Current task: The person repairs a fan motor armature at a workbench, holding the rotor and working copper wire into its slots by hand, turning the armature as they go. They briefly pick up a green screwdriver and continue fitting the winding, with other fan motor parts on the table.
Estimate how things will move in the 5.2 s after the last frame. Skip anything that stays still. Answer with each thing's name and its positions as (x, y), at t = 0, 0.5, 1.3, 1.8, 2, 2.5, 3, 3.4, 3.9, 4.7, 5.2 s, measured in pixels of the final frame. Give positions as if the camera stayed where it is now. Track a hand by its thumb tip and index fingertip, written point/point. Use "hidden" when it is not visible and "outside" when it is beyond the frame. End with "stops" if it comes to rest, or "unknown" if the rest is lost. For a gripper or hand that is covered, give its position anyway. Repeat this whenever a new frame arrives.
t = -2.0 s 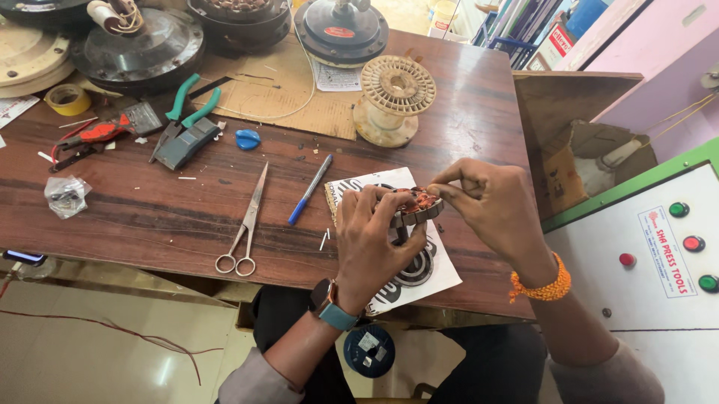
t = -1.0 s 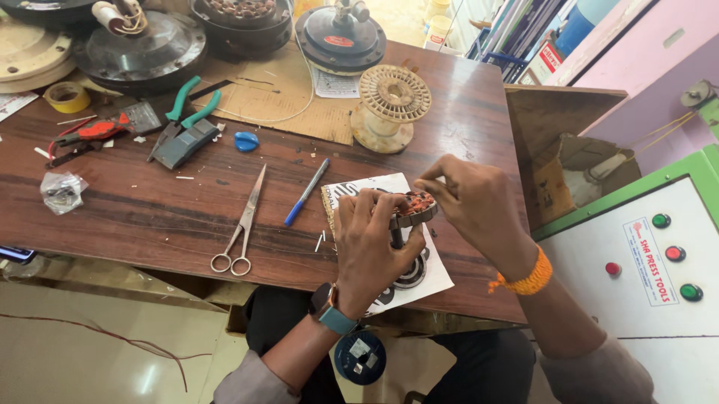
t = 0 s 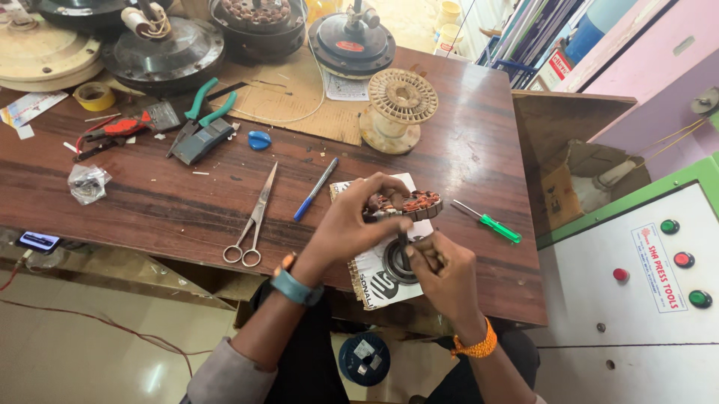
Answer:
thin copper winding wire: (408, 247) (439, 204) (418, 213) (432, 246) (454, 220) (415, 189) (410, 222) (418, 247) (446, 193) (406, 228) (450, 250)
left hand: (407, 223)/(403, 195) (413, 225)/(411, 200) (399, 209)/(397, 163) (418, 232)/(414, 200) (419, 227)/(413, 200) (415, 212)/(388, 157) (400, 210)/(404, 169) (416, 230)/(412, 198) (414, 226)/(411, 202) (403, 208)/(410, 183) (425, 231)/(420, 200)
right hand: (410, 249)/(416, 253) (441, 204)/(454, 203) (419, 214)/(427, 213) (433, 245)/(438, 248) (457, 224)/(460, 225) (418, 186)/(427, 183) (412, 225)/(419, 222) (422, 248)/(429, 249) (449, 191)/(464, 193) (407, 232)/(417, 230) (452, 248)/(458, 251)

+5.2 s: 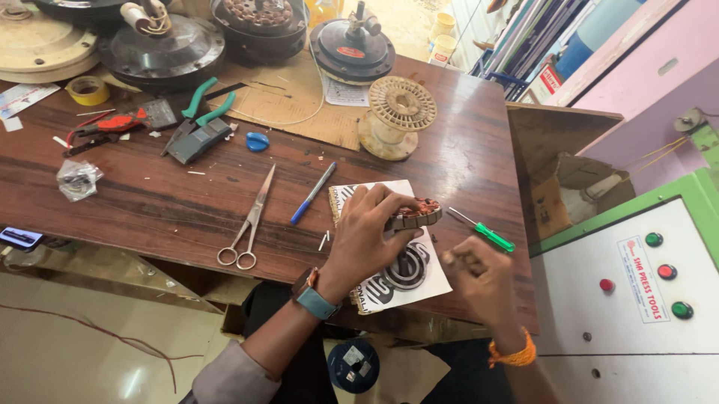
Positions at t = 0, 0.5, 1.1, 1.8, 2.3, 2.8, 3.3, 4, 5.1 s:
thin copper winding wire: (444, 257) (423, 197) (410, 228) (454, 218) (411, 192) (408, 234) (454, 236) (415, 192) (466, 217)
left hand: (421, 238)/(417, 207) (420, 234)/(413, 201) (402, 215)/(403, 172) (414, 232)/(415, 207) (412, 209)/(381, 153) (402, 213)/(409, 183) (417, 231)/(416, 204) (422, 218)/(392, 153) (414, 231)/(411, 206)
right hand: (446, 256)/(452, 259) (425, 196)/(430, 198) (412, 231)/(419, 232) (457, 219)/(462, 221) (415, 190)/(421, 187) (408, 237)/(415, 237) (453, 237)/(456, 238) (413, 190)/(426, 186) (471, 219)/(473, 217)

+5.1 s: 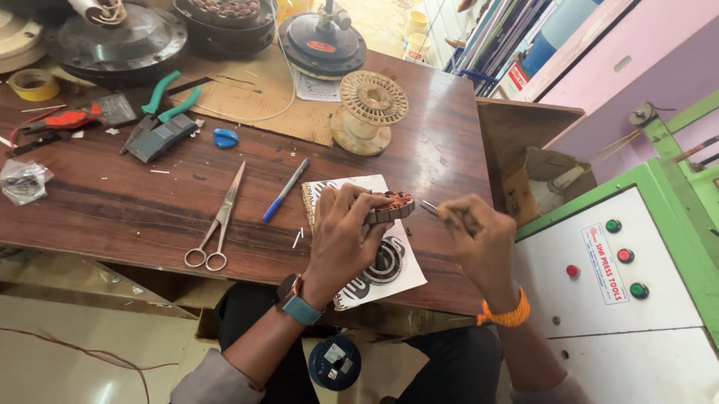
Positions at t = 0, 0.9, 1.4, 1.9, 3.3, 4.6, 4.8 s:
thin copper winding wire: (439, 210) (384, 219) (434, 243) (398, 182) (408, 227) (365, 248) (397, 243)
left hand: (389, 225)/(385, 200) (378, 206)/(382, 176) (395, 224)/(391, 200) (393, 228)/(390, 198) (384, 227)/(380, 201) (369, 217)/(372, 194) (383, 232)/(381, 202)
right hand: (444, 211)/(446, 209) (386, 223)/(395, 220) (433, 243)/(434, 242) (398, 182)/(402, 184) (411, 226)/(415, 225) (369, 252)/(375, 250) (398, 243)/(404, 243)

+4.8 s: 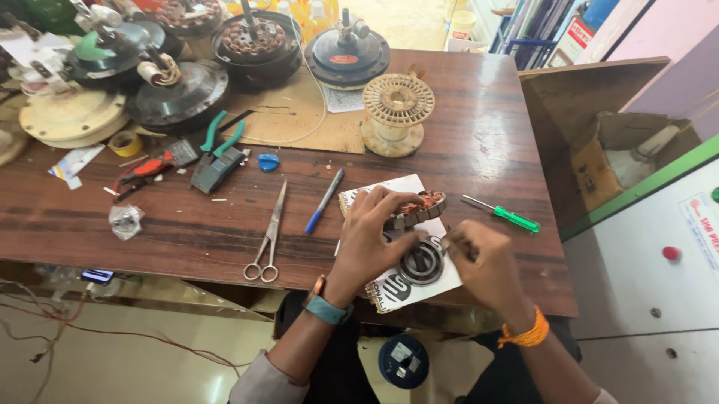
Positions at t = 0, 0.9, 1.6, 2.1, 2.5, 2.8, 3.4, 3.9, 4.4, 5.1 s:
thin copper winding wire: (443, 241) (408, 199) (454, 230) (415, 188) (402, 202) (409, 255) (427, 195) (405, 186) (425, 258) (415, 186)
left hand: (422, 232)/(416, 202) (406, 209)/(378, 153) (424, 226)/(416, 201) (419, 225)/(391, 170) (399, 206)/(384, 160) (408, 209)/(413, 192) (422, 225)/(414, 202) (405, 198)/(378, 154) (420, 228)/(411, 201) (425, 221)/(389, 170)
right hand: (443, 240)/(450, 240) (413, 197)/(419, 190) (459, 232)/(461, 230) (415, 186)/(423, 183) (407, 203)/(416, 197) (413, 254)/(423, 257) (430, 193)/(434, 194) (407, 182)/(415, 178) (426, 257)/(434, 256) (417, 185)/(420, 181)

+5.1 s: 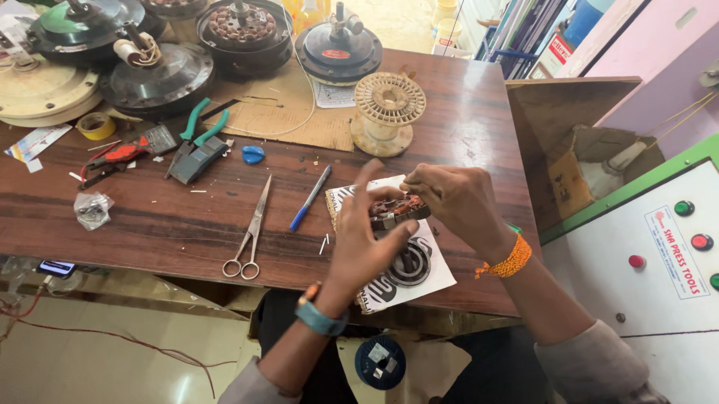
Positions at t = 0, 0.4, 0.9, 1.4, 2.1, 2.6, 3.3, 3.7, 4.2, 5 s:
thin copper winding wire: (403, 186) (394, 209) (401, 248) (436, 199) (401, 211) (434, 251) (414, 194) (404, 199) (410, 256) (415, 192)
left hand: (412, 222)/(379, 169) (391, 210)/(374, 159) (395, 219)/(398, 192) (417, 227)/(406, 192) (394, 210)/(372, 148) (416, 233)/(413, 202) (412, 220)/(381, 150) (403, 213)/(377, 151) (401, 224)/(394, 176) (421, 222)/(385, 167)
right hand: (406, 185)/(409, 182) (396, 210)/(402, 203) (402, 251)/(411, 252) (440, 200)/(448, 197) (407, 214)/(415, 208) (434, 245)/(442, 250) (422, 196)/(423, 191) (411, 196)/(412, 192) (412, 255)/(420, 262) (417, 188)/(420, 186)

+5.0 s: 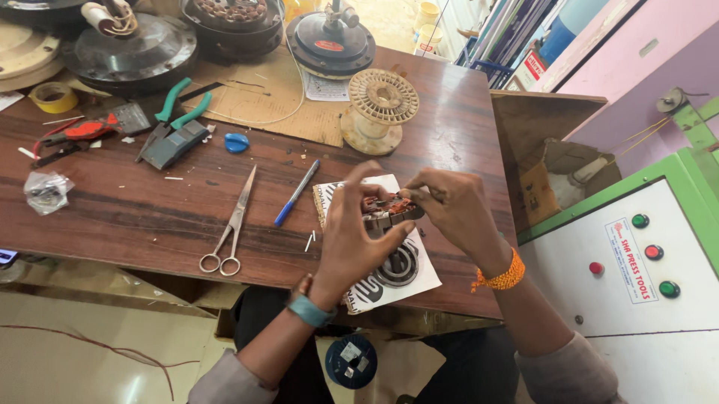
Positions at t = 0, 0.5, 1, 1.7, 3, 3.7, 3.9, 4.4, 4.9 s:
thin copper winding wire: (403, 192) (402, 221) (435, 241) (402, 182) (424, 201) (402, 181) (397, 179) (404, 252) (410, 269)
left hand: (409, 222)/(377, 165) (385, 213)/(371, 157) (409, 228)/(410, 182) (385, 204)/(360, 136) (410, 220)/(398, 192) (405, 221)/(375, 153) (386, 200)/(360, 144) (395, 208)/(402, 191) (401, 225)/(407, 185)
right hand: (406, 189)/(408, 187) (406, 225)/(410, 218) (434, 237)/(437, 240) (404, 180)/(411, 176) (429, 201)/(432, 196) (400, 176)/(407, 172) (398, 178)/(406, 171) (406, 249)/(412, 254) (411, 265)/(414, 266)

